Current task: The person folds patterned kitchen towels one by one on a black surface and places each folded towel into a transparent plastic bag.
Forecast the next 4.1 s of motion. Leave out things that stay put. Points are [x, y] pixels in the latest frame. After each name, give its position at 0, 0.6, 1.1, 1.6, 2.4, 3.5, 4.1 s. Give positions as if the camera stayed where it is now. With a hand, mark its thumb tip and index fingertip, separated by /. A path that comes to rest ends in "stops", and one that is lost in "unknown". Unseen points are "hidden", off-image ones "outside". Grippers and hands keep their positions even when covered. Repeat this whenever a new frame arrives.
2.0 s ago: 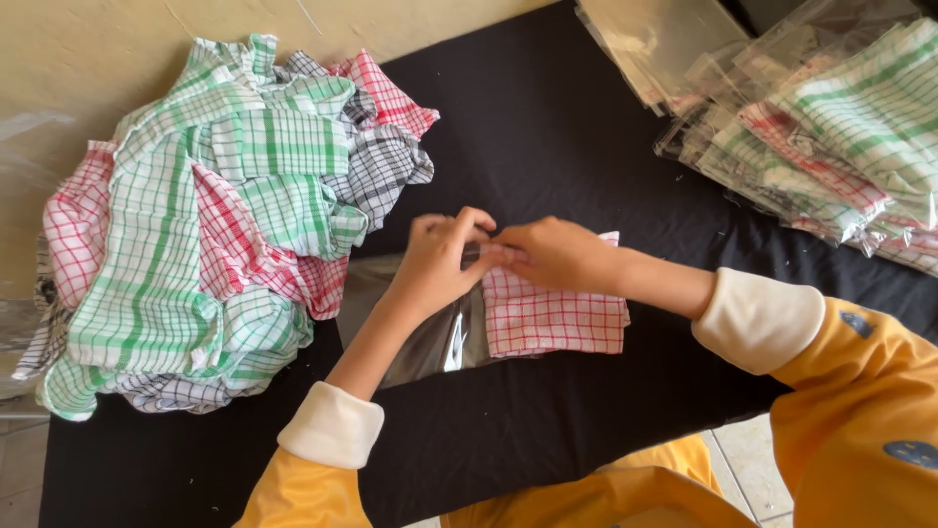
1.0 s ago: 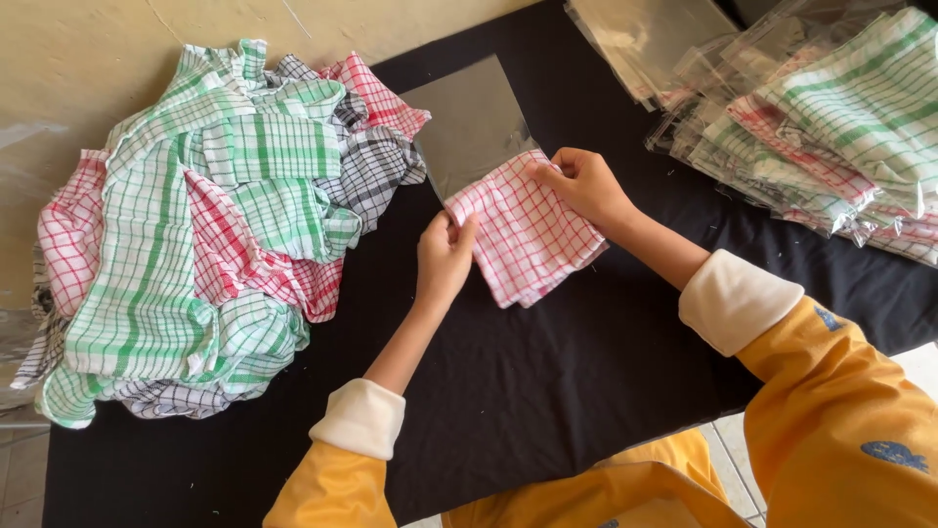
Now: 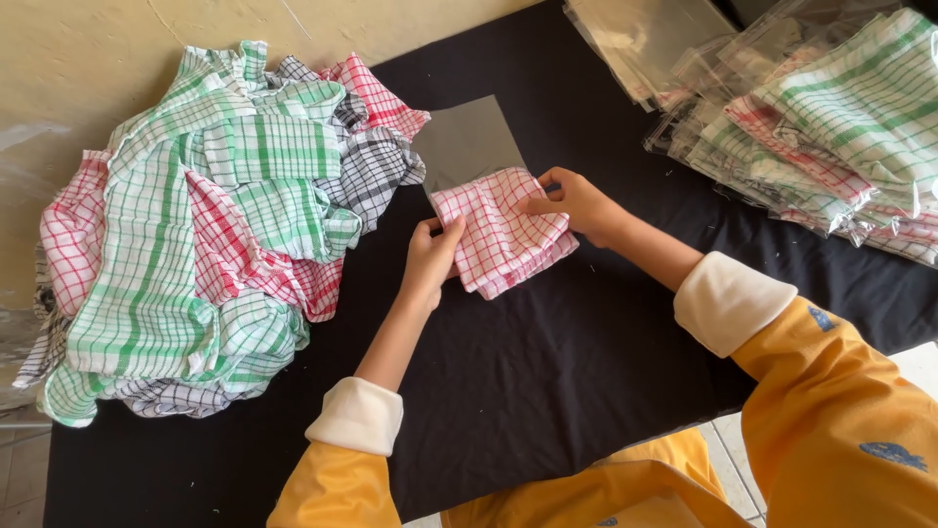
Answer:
folded red checked towel: [503, 230] [498, 221] [489, 218] [494, 216] [475, 227] [452, 218] [451, 189]
transparent plastic bag: [472, 154] [469, 152] [468, 153] [468, 155] [453, 175] [433, 190] [454, 200]
left hand: [464, 217]/[449, 221] [467, 218]/[455, 221] [467, 219]/[460, 220] [455, 203]/[456, 221] [409, 189]/[461, 183] [389, 191]/[440, 155] [405, 200]/[456, 167]
right hand: [524, 207]/[530, 189] [532, 205]/[533, 188] [508, 305]/[482, 235] [497, 279]/[477, 212] [494, 283]/[461, 240] [459, 289]/[430, 236] [461, 271]/[434, 220]

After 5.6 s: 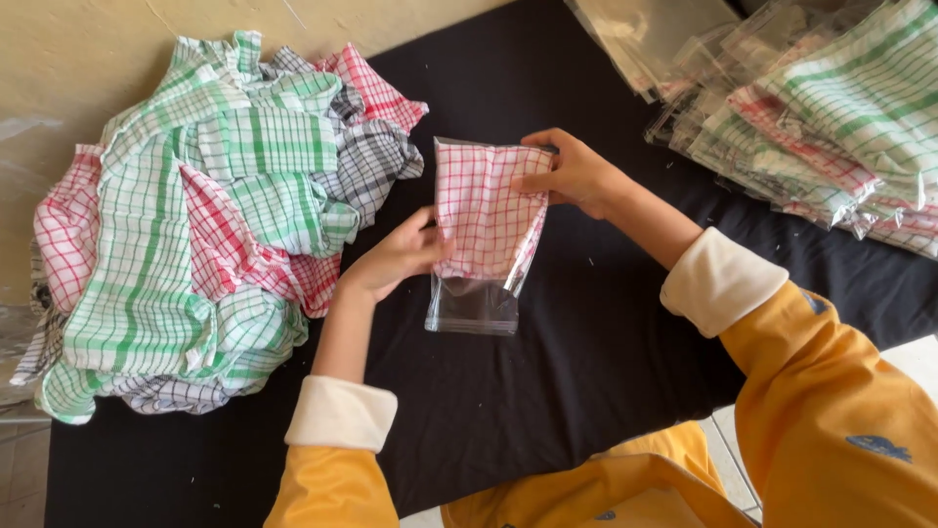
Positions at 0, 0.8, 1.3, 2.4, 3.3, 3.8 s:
folded red checked towel: [488, 210] [504, 262] [495, 268] [507, 146] [488, 228] [500, 229]
transparent plastic bag: [484, 235] [479, 261] [465, 261] [483, 131] [477, 213] [490, 216]
left hand: [459, 241]/[455, 207] [460, 227]/[448, 190] [512, 294]/[458, 237] [385, 232]/[410, 227] [490, 234]/[446, 197] [410, 206]/[408, 220]
right hand: [513, 186]/[520, 140] [539, 204]/[552, 196] [478, 275]/[448, 231] [534, 175]/[545, 158] [485, 228]/[472, 185] [515, 178]/[519, 165]

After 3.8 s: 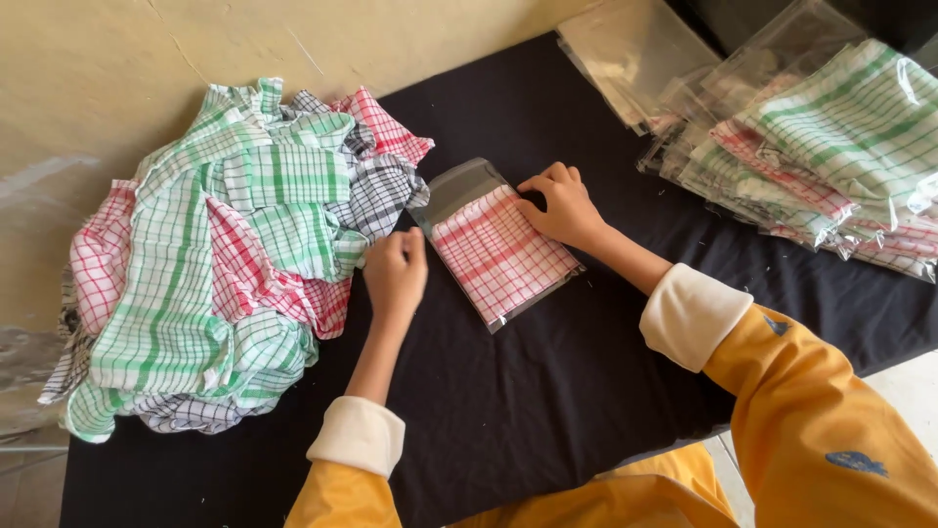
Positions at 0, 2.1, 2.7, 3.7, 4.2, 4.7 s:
folded red checked towel: [503, 254] [874, 102] [829, 119] stops
transparent plastic bag: [492, 242] [874, 102] [829, 119] stops
green checked towel: [164, 282] [164, 282] [165, 241] [454, 255] [536, 345] [517, 382]
left hand: [417, 233]/[415, 246] [439, 216]/[424, 196] [188, 284]/[181, 298] [523, 309]/[522, 271] [496, 313]/[518, 272] [557, 283]/[530, 296]
right hand: [516, 206]/[520, 194] [797, 154]/[809, 127] [525, 303]/[526, 292] [546, 289]/[540, 217] [577, 246]/[560, 235] [549, 307]/[538, 232]

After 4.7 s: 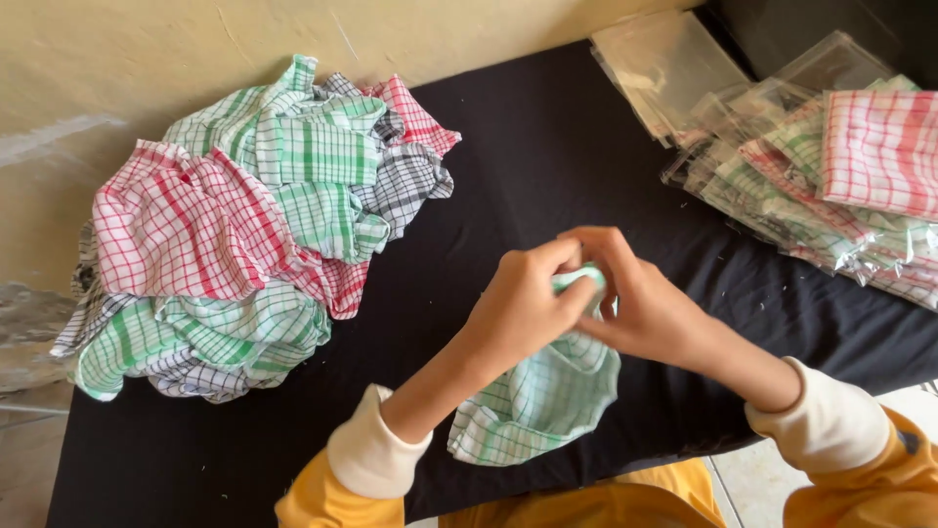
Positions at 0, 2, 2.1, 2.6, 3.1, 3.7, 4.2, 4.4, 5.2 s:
green checked towel: [545, 374] [513, 220] [517, 242] [534, 301] [530, 301] [541, 306] [532, 303] [524, 304] [522, 290]
left hand: [584, 283]/[556, 294] [349, 405]/[346, 406] [372, 426]/[366, 422] [435, 470]/[425, 435] [453, 386]/[428, 331] [472, 255]/[459, 215] [438, 171]/[437, 135] [440, 169]/[431, 125] [401, 141]/[396, 130]
right hand: [573, 306]/[568, 232] [779, 273]/[756, 259] [754, 312]/[727, 285] [705, 381]/[692, 338] [621, 328]/[604, 269] [517, 245]/[500, 208] [526, 156]/[524, 122] [493, 175]/[482, 149] [564, 131]/[560, 103]

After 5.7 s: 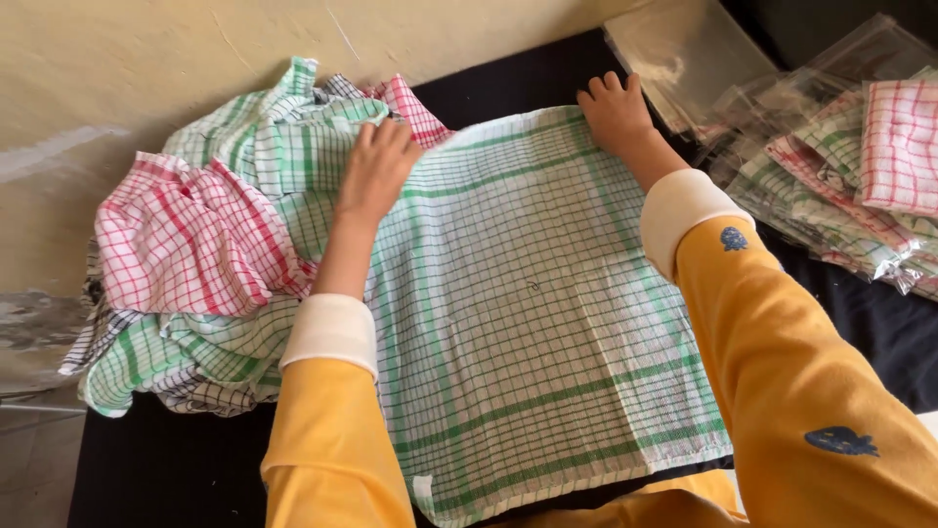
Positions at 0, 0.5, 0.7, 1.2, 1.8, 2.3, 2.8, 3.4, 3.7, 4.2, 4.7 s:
green checked towel: [535, 308] [562, 343] [566, 353] [569, 359] [562, 365] [571, 354] [562, 361] [565, 359] [557, 357] [573, 380] [554, 346]
left hand: [388, 152]/[407, 148] [360, 299]/[363, 280] [364, 385]/[383, 377] [363, 437]/[391, 429] [504, 324]/[486, 280] [421, 342]/[380, 298] [429, 450]/[426, 394] outside/[412, 505] outside/[383, 525] outside [359, 352]/[360, 356]
right hand: [600, 115]/[579, 87] [687, 179]/[687, 176] [753, 287]/[718, 278] [770, 353]/[712, 338] [528, 327]/[513, 277] [663, 252]/[670, 204] [669, 335]/[655, 276] [779, 451]/[774, 413] [788, 429]/[793, 430] [834, 391]/[803, 386] [698, 242]/[682, 245]

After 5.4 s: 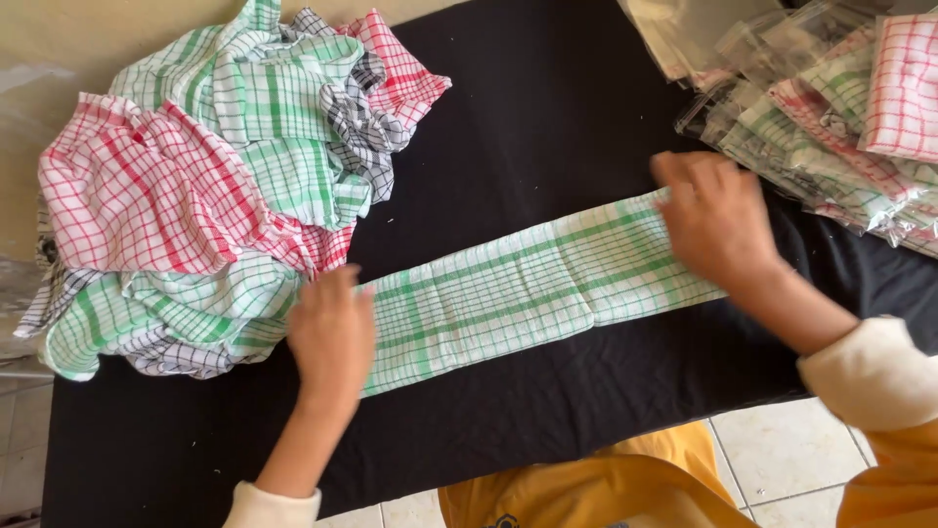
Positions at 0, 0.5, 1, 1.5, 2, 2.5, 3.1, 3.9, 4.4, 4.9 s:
green checked towel: [535, 290] [538, 289] [535, 290] [542, 290] [549, 286] [568, 278] [611, 266] [609, 268] [586, 272] [616, 262]
left hand: [375, 288]/[356, 274] [513, 316]/[493, 250] [420, 338]/[383, 277] [366, 338]/[346, 296] [383, 372]/[357, 395] [423, 322]/[404, 309] [512, 336]/[518, 281] [512, 346]/[476, 299] [479, 322]/[455, 294] [608, 362]/[599, 294]
right hand: [656, 199]/[657, 164] [551, 299]/[538, 233] [634, 253]/[645, 195] [642, 275]/[646, 209] [506, 390]/[500, 316] [560, 323]/[538, 275] [591, 286]/[600, 237] [565, 320]/[578, 244] [519, 369]/[534, 282] [591, 302]/[583, 276]

